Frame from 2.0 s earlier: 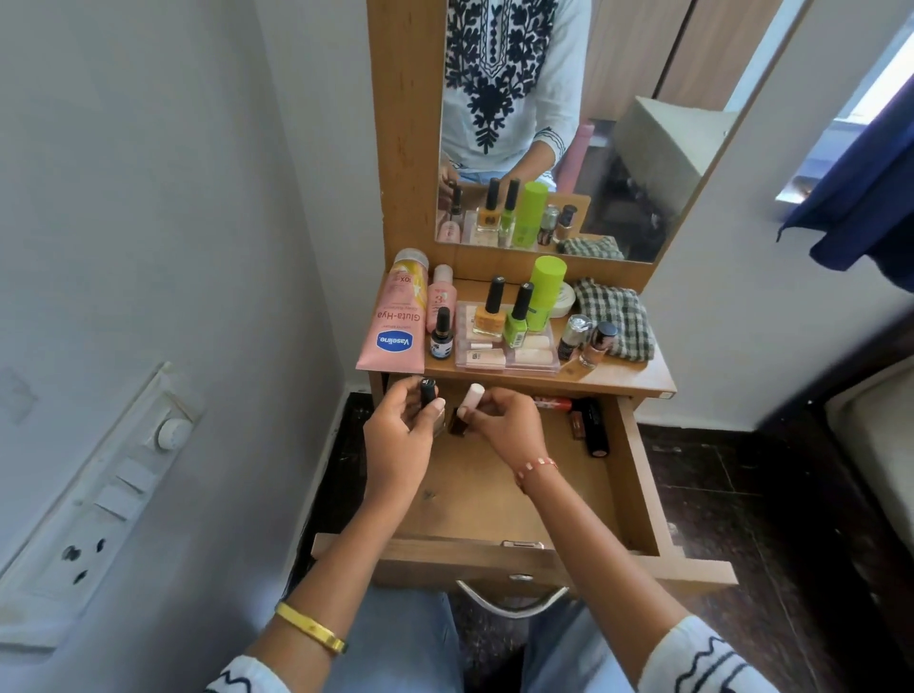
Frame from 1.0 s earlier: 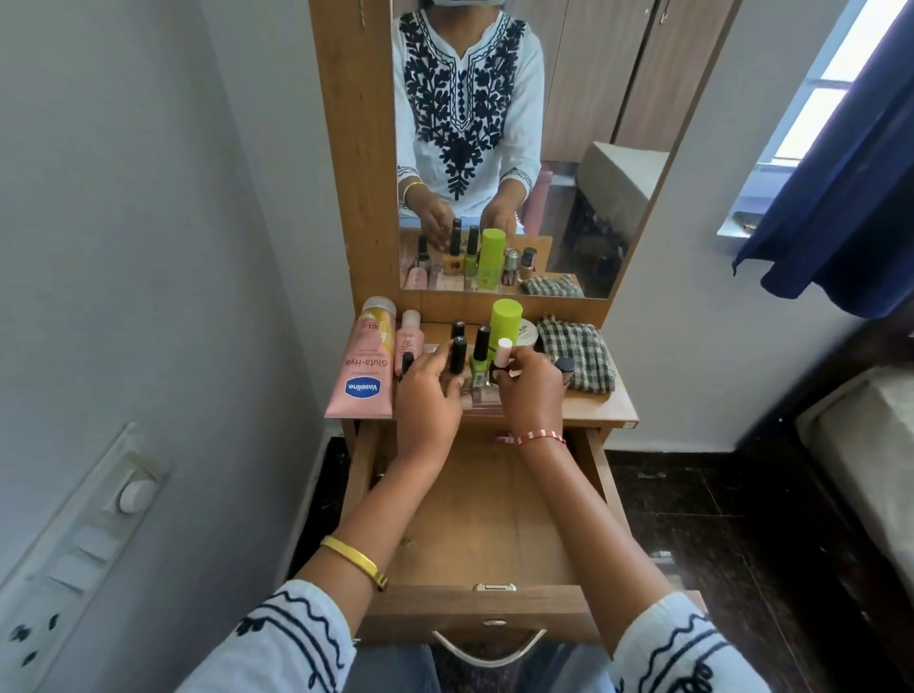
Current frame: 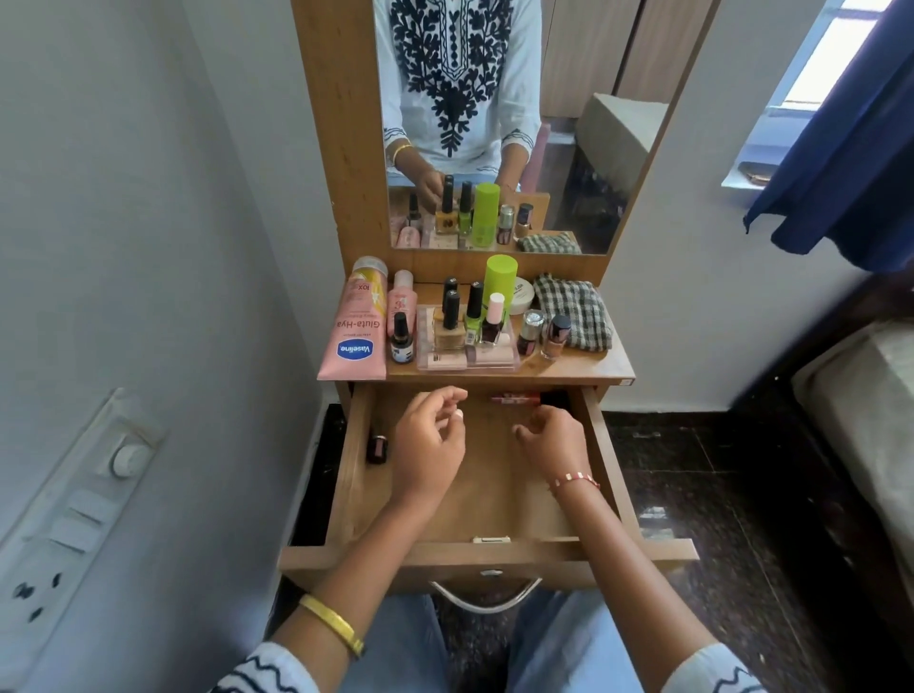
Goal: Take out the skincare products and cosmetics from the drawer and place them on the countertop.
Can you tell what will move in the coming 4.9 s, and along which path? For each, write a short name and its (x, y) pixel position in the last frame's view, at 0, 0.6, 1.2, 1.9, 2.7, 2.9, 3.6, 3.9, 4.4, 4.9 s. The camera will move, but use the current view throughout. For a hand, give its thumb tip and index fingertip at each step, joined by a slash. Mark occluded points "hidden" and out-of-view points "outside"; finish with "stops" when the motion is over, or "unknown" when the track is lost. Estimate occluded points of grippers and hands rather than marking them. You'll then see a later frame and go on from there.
black makeup stick tube: (558, 400) (514, 415) (473, 429) (466, 428) (458, 421) (461, 422) (444, 435) (455, 425) (556, 346) (601, 320)
small peach lip gloss with black cap: (531, 415) (531, 415) (523, 413) (516, 410) (539, 363) (544, 363) stops
pink lip balm tube with orange cap: (516, 399) (516, 399) (516, 399) (516, 399) (516, 399) (516, 399) (474, 486) (490, 453) (594, 352) (621, 337)
left hand: (454, 409)/(464, 389) (459, 428)/(471, 424) (484, 450)/(479, 410) (469, 432)/(465, 413) (463, 424)/(453, 405) (465, 425)/(455, 406) (455, 429)/(441, 415) (465, 424)/(454, 406) (563, 349)/(544, 313) (603, 332)/(595, 299)
right hand: (515, 424)/(526, 416) (550, 422)/(547, 420) (494, 409)/(493, 419) (511, 409)/(520, 416) (563, 367)/(556, 351) (573, 370)/(562, 359) (490, 481)/(488, 471) (498, 442)/(497, 437) (582, 339)/(591, 315) (611, 326)/(611, 307)

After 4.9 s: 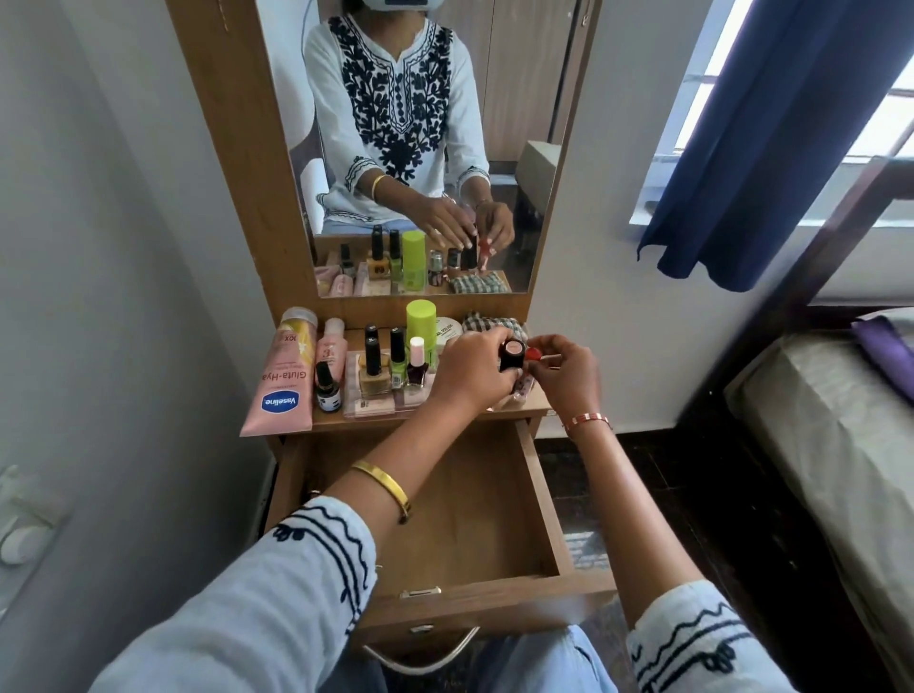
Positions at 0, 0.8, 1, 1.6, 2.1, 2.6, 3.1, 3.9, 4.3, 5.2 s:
black makeup stick tube: (511, 357) (493, 360) (489, 362) (478, 354) (468, 356) (458, 349) (484, 326) (463, 342) (448, 346) (448, 346)
pink lip balm tube with orange cap: (527, 373) (515, 390) stops
left hand: (519, 367)/(511, 337) (505, 372)/(499, 338) (502, 374)/(499, 341) (483, 357)/(471, 335) (476, 359)/(464, 333) (463, 345)/(446, 322) (449, 352)/(442, 333) (425, 424)/(433, 418) (394, 443)/(405, 435) (263, 482)/(274, 460)
right hand: (530, 361)/(529, 342) (515, 392)/(511, 380) (508, 394)/(508, 382) (491, 373)/(495, 348) (524, 395)/(519, 382) (514, 354)/(516, 358) (514, 317)/(519, 309) (464, 340)/(462, 320) (453, 323)/(449, 316) (307, 489)/(318, 510)

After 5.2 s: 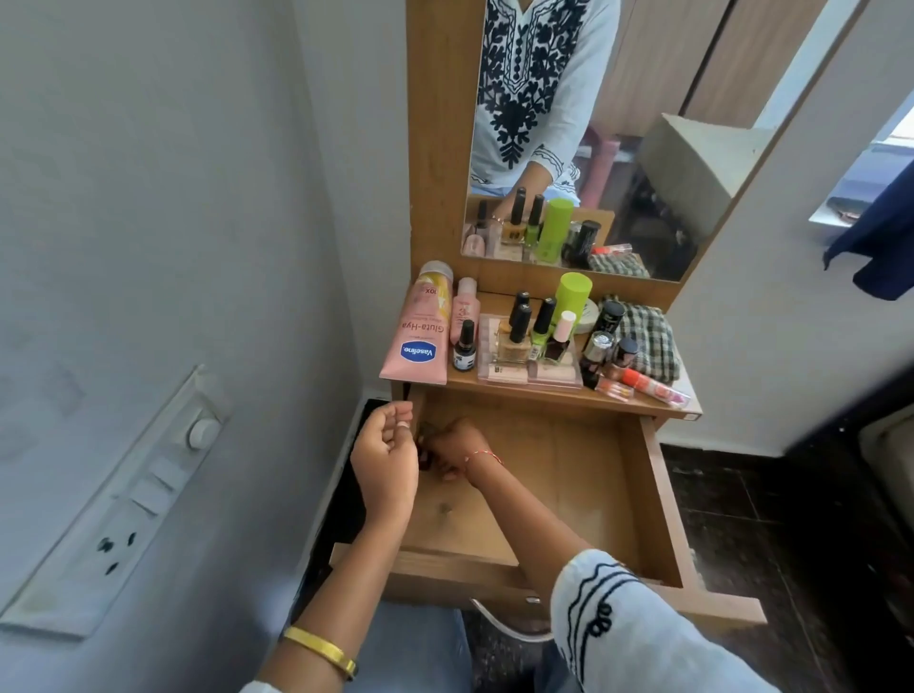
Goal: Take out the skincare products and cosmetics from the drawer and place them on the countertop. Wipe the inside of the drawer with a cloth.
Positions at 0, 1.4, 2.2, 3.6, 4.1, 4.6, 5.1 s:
brown nail polish bottle with dark cap: (426, 453) (547, 377) (556, 349) stops
green and white checkered cloth: (647, 340) (647, 340) (647, 340) (685, 342) (708, 315) (816, 265) (588, 462)
left hand: (396, 424)/(409, 405) (506, 401)/(509, 383) (499, 394)/(497, 376) (662, 313)/(674, 307) (667, 320)/(679, 314) (644, 298)/(652, 288) (531, 362)/(522, 348)
right hand: (421, 438)/(427, 459) (537, 379)/(553, 368) (551, 364)/(565, 349) (630, 339)/(657, 353) (675, 304)/(689, 313) (742, 261)/(767, 261) (571, 398)/(585, 378)

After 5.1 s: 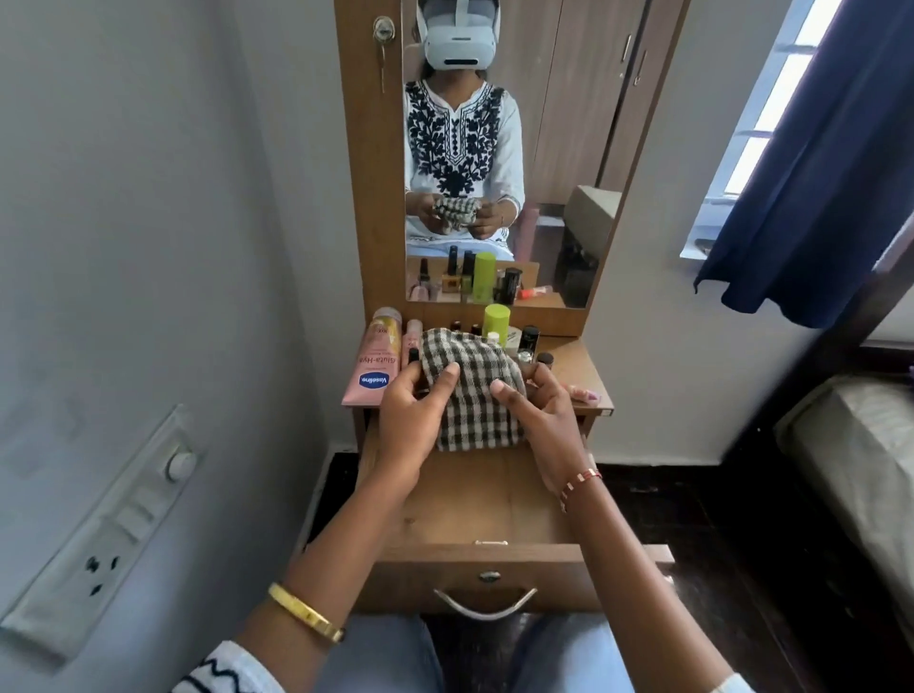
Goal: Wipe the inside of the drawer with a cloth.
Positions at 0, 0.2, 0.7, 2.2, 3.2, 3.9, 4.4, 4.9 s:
green and white checkered cloth: (471, 389) (468, 431) (463, 467) (454, 485) (393, 514) (392, 509) (394, 465) (390, 512)
left hand: (456, 363)/(450, 355) (455, 415)/(441, 397) (438, 466)/(437, 433) (451, 437)/(455, 439) (364, 459)/(366, 452) (365, 458)/(372, 446) stops
right hand: (488, 386)/(499, 372) (470, 435)/(483, 405) (470, 478)/(471, 406) (456, 479)/(449, 452) (376, 482)/(379, 491) (380, 495)/(380, 484) (390, 437)/(389, 426) (376, 500)/(376, 473)

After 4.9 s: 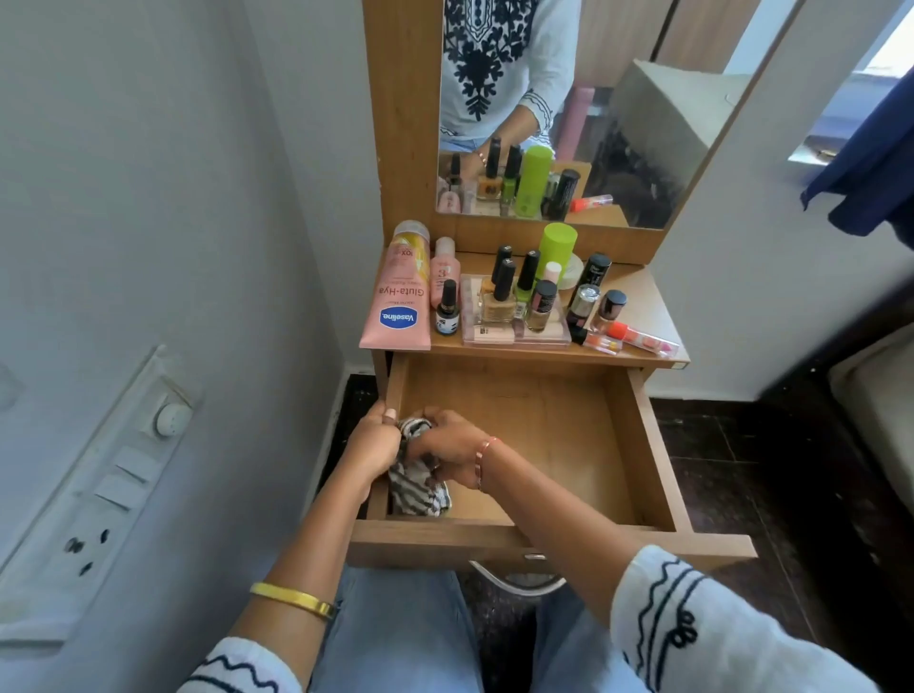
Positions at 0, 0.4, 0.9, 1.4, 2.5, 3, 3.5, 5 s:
green and white checkered cloth: (418, 472) (419, 415) (450, 414) (500, 414) (568, 404) (553, 389) (474, 376) (466, 447)
left hand: (389, 404)/(393, 388) (391, 408)/(395, 389) (389, 420)/(381, 385) stops
right hand: (403, 459)/(401, 424) (413, 393)/(412, 366) (470, 416)/(451, 384) (460, 397)/(517, 376) (561, 426)/(566, 385) (576, 369)/(606, 373) (474, 368)/(505, 356) (450, 441)/(457, 407)

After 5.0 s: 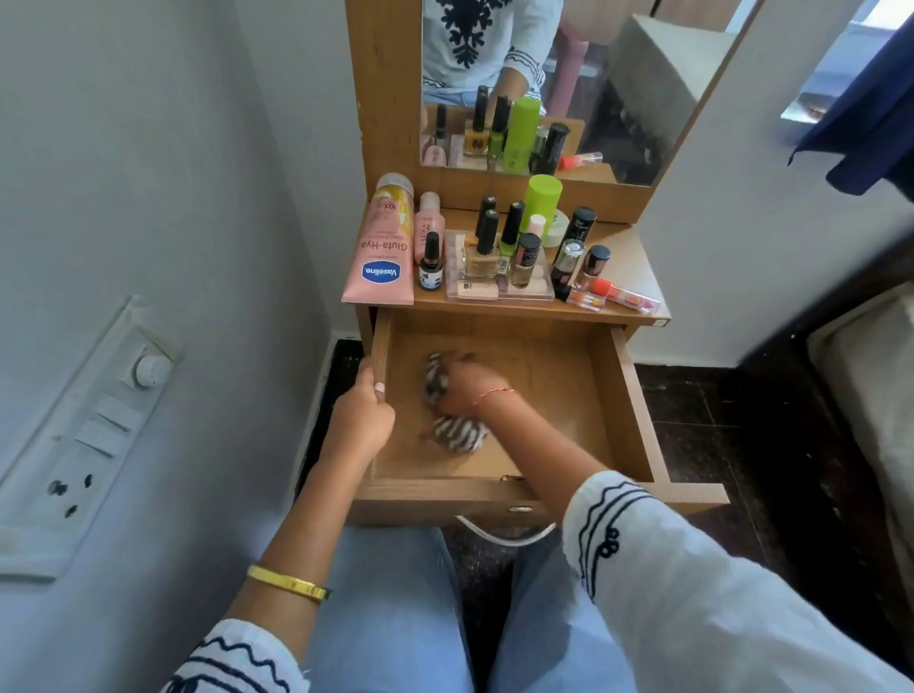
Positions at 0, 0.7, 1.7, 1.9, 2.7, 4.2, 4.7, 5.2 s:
green and white checkered cloth: (450, 404) (420, 439) (434, 461) (467, 433) (413, 468) (609, 353) (631, 444) (599, 375)
left hand: (374, 383)/(366, 352) (372, 389)/(360, 355) (367, 408)/(357, 370) (366, 408)/(356, 373) (362, 399)/(354, 369) (379, 420)/(357, 368) stops
right hand: (434, 398)/(442, 366) (402, 440)/(412, 419) (428, 464)/(433, 441) (462, 429)/(469, 395) (400, 485)/(394, 441) (569, 362)/(575, 346) (576, 451)/(581, 443) (568, 388)/(574, 377)

